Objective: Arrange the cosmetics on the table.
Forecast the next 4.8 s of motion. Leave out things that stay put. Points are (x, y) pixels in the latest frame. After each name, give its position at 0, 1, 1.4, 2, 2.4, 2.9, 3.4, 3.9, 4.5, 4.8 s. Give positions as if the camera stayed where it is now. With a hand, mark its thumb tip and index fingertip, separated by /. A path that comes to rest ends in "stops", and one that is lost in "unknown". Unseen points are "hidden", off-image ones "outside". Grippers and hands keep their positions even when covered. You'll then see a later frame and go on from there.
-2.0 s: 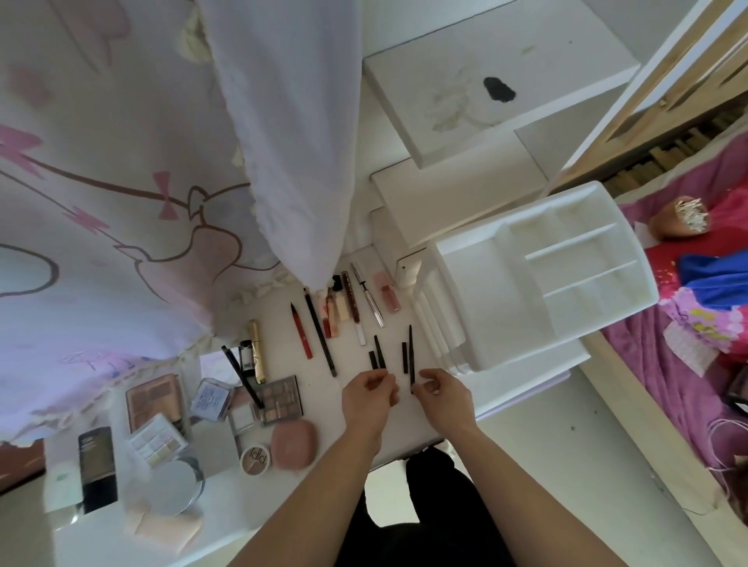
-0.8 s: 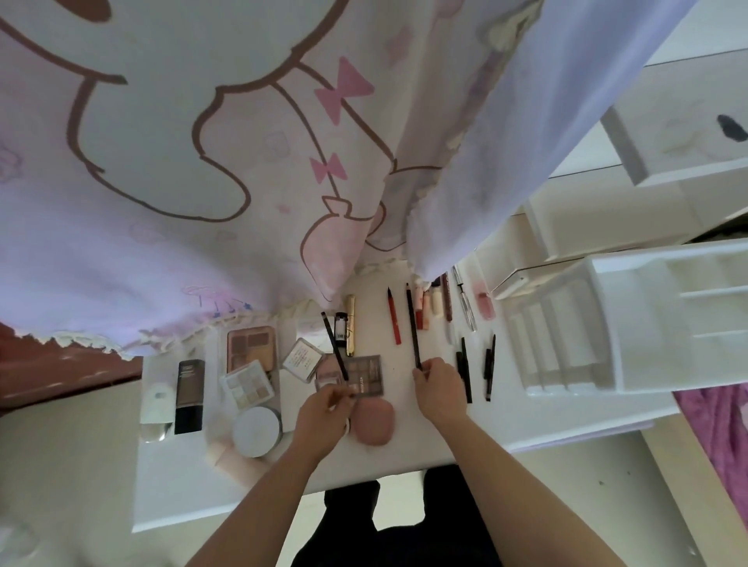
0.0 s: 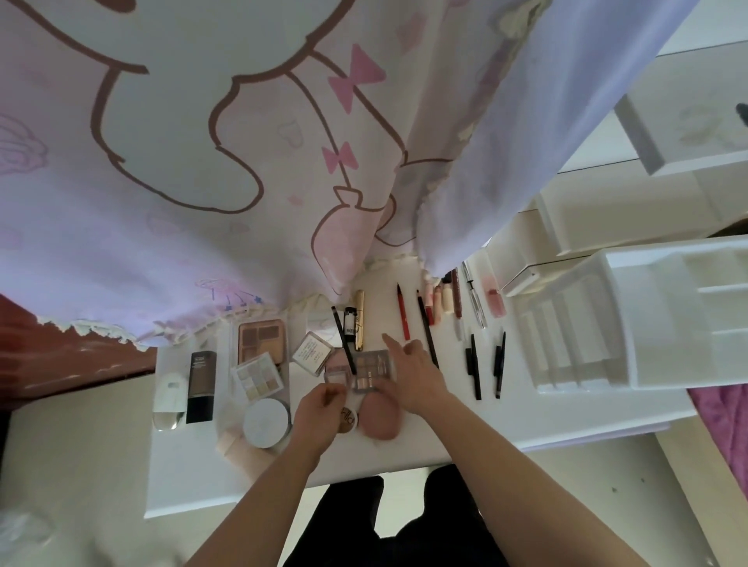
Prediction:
nine-pan brown eyeshadow palette: (369, 371) (393, 367) (346, 353) (370, 389) (379, 368) (386, 322) (374, 318) stops
gold mascara tube: (360, 320) (360, 320) (360, 320) (360, 320) (360, 320) (360, 320) (360, 320) (348, 317) (353, 348) (360, 338)
left hand: (342, 392)/(349, 391) (380, 360)/(382, 322) (323, 309)/(353, 322) (351, 340)/(385, 360) (364, 349)/(380, 357) (356, 355)/(358, 330) (324, 363)/(322, 338) (296, 355)/(302, 351) (320, 311)/(338, 306) (323, 300)/(340, 284)
right hand: (375, 377)/(386, 334) (411, 325)/(393, 373) (368, 387)/(371, 336) (413, 311)/(403, 313) (421, 321)/(422, 319) (412, 278)/(409, 281) (379, 283)/(394, 267) (349, 337)/(356, 335) (382, 359)/(361, 374) (378, 322)/(364, 371)

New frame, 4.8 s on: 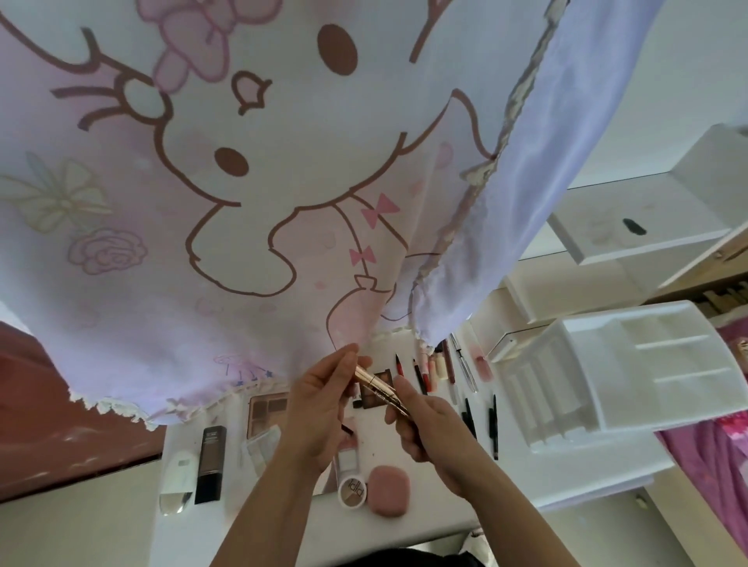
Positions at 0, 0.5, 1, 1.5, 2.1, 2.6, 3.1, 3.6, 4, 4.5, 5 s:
gold mascara tube: (382, 392) (405, 398) (411, 398) (414, 403) (430, 406) (452, 426) (456, 415) stops
pink cushion compact: (388, 490) (388, 490) (388, 490) (388, 490) (388, 490) (388, 490) (388, 490) (385, 490) (375, 446) (363, 426) (367, 421)
left hand: (351, 361)/(361, 350) (362, 354)/(370, 356) (365, 355)/(372, 354) (355, 355)/(360, 354) (368, 362)/(374, 360) (378, 440)/(362, 430) (355, 473)/(357, 456) (339, 475)/(350, 457) (350, 425)/(366, 456) (358, 401)/(373, 423) (371, 399)/(380, 431)
right hand: (396, 378)/(385, 421) (402, 392)/(391, 417) (403, 397)/(393, 412) (406, 400)/(395, 422) (407, 410)/(402, 403) (443, 451)/(446, 446) (456, 441)/(463, 433) (388, 523)/(387, 458) (361, 478)/(386, 422) (353, 462)/(376, 389) (364, 444)/(364, 387)

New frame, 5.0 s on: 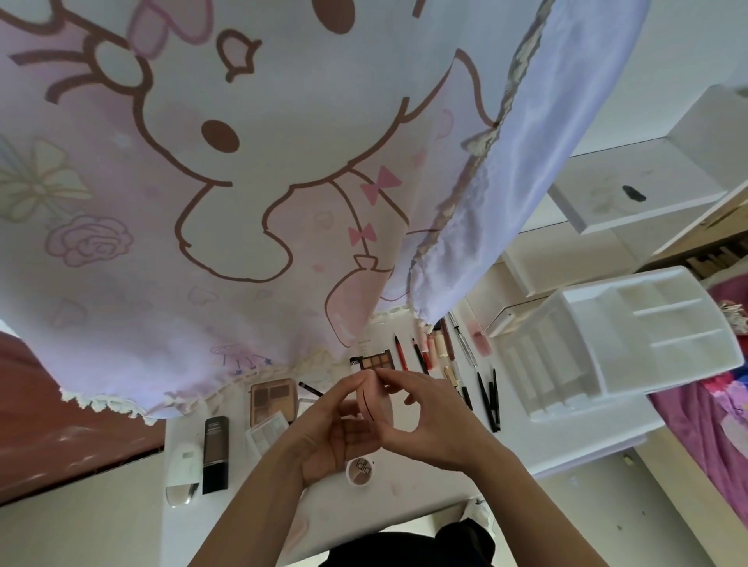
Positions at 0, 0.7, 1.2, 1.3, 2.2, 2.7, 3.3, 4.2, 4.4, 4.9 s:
pink cushion compact: (375, 401) (380, 406) (373, 388) (375, 391) (350, 433) (351, 423) (380, 410) (420, 352) (411, 347) (392, 345)
round peach powder puff: hidden hidden hidden hidden (399, 386) (397, 381) (387, 390) (422, 336) (412, 330) (390, 329)
left hand: (379, 380)/(389, 410) (383, 398)/(397, 380) (345, 367)/(356, 351) (352, 374)/(365, 362) (347, 459)/(353, 449) (352, 450)/(360, 433) (379, 434)/(381, 414) (383, 386)/(380, 352) (374, 394)/(372, 361) (361, 399)/(358, 366)
right hand: (375, 424)/(370, 368) (365, 438)/(393, 379) (404, 409)/(417, 397) (408, 411)/(418, 401) (399, 402)/(401, 376) (405, 375)/(405, 363) (392, 377)/(385, 368) (426, 326)/(430, 323) (414, 319)/(417, 318) (395, 320)/(394, 316)

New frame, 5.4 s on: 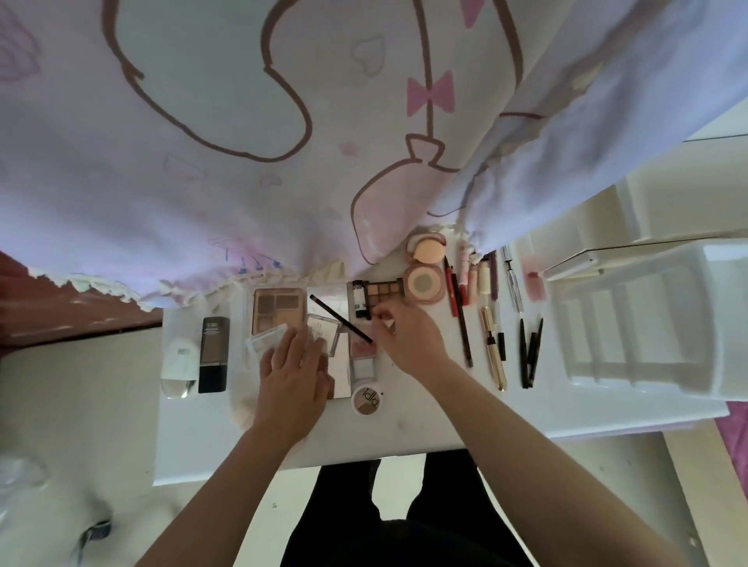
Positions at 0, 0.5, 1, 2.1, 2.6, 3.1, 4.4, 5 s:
small white tube with black cap: (360, 299) (356, 297) (355, 309) (436, 326) (427, 317) (452, 344) (451, 336) (451, 336)
small clear white square compact: (363, 368) (363, 368) (363, 368) (363, 368) (363, 368) (363, 368) (363, 368) (380, 370)
left hand: (320, 372)/(318, 346) (305, 387)/(308, 346) (307, 323)/(315, 334) (399, 259)/(397, 323) (400, 262)/(397, 324) (449, 370)/(437, 351) (354, 382)/(361, 380) (317, 393)/(331, 381)
right hand: (376, 318)/(377, 313) (356, 312)/(360, 275) (368, 306)/(364, 336) (465, 349)/(461, 308) (486, 330)/(486, 298) (507, 330)/(499, 314) (429, 383)/(423, 367) (386, 372)/(396, 365)

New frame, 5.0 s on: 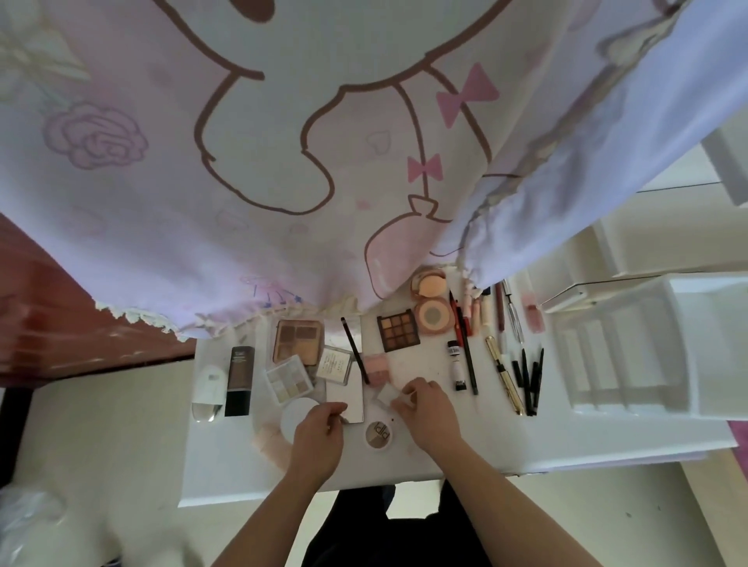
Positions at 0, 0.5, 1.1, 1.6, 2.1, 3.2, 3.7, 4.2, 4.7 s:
small clear white square compact: (390, 396) (399, 388) (431, 349) (464, 342) (448, 321) (436, 368) stops
small pink square blush compact: (375, 369) (375, 369) (375, 369) (375, 369) (375, 369) (375, 369) (377, 371) (384, 362) (419, 355)
left hand: (332, 417)/(345, 407) (341, 418)/(350, 409) (441, 348)/(440, 345) (472, 349)/(455, 328) (448, 352)/(434, 298) (419, 377)/(416, 371) (340, 426)/(355, 407) (352, 358)/(370, 371) (417, 346)/(422, 336)
right hand: (396, 398)/(405, 392) (391, 399)/(400, 381) (425, 378)/(424, 311) (467, 365)/(491, 309) (513, 329)/(511, 309) (465, 396)/(459, 378) (394, 388)/(377, 362) (383, 389)/(392, 352) (414, 397)/(423, 321)

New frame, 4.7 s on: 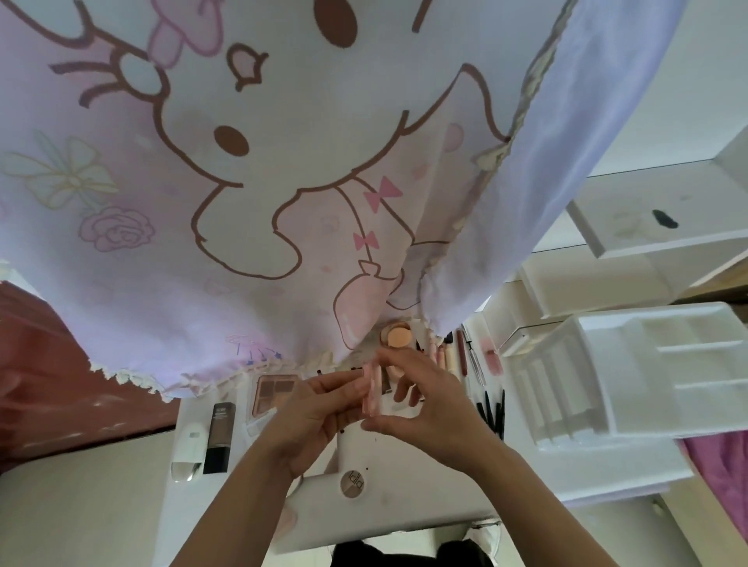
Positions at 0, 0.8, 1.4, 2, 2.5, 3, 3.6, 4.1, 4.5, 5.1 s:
small pink square blush compact: (372, 390) (387, 393) (376, 399) (395, 434) (384, 438) (384, 432) stops
black makeup brush: (330, 397) (330, 397) (330, 397) (330, 397) (330, 397) (330, 397) (328, 398) (333, 412) (354, 397) (377, 401)
left hand: (367, 382)/(375, 375) (391, 388)/(398, 376) (374, 395)/(386, 389) (383, 429)/(390, 425) (374, 437)/(377, 432) (326, 450)/(336, 448) (295, 471)/(305, 457) (303, 379)/(316, 373) (345, 367)/(353, 360) (356, 364)/(365, 365)
right hand: (362, 424)/(367, 358) (380, 431)/(374, 352) (414, 361)/(399, 351) (418, 399)/(426, 387) (409, 462)/(400, 442) (386, 442)/(384, 435) (342, 426)/(345, 432) (361, 444)/(360, 450) (371, 433)/(358, 432) (393, 423)/(379, 434)

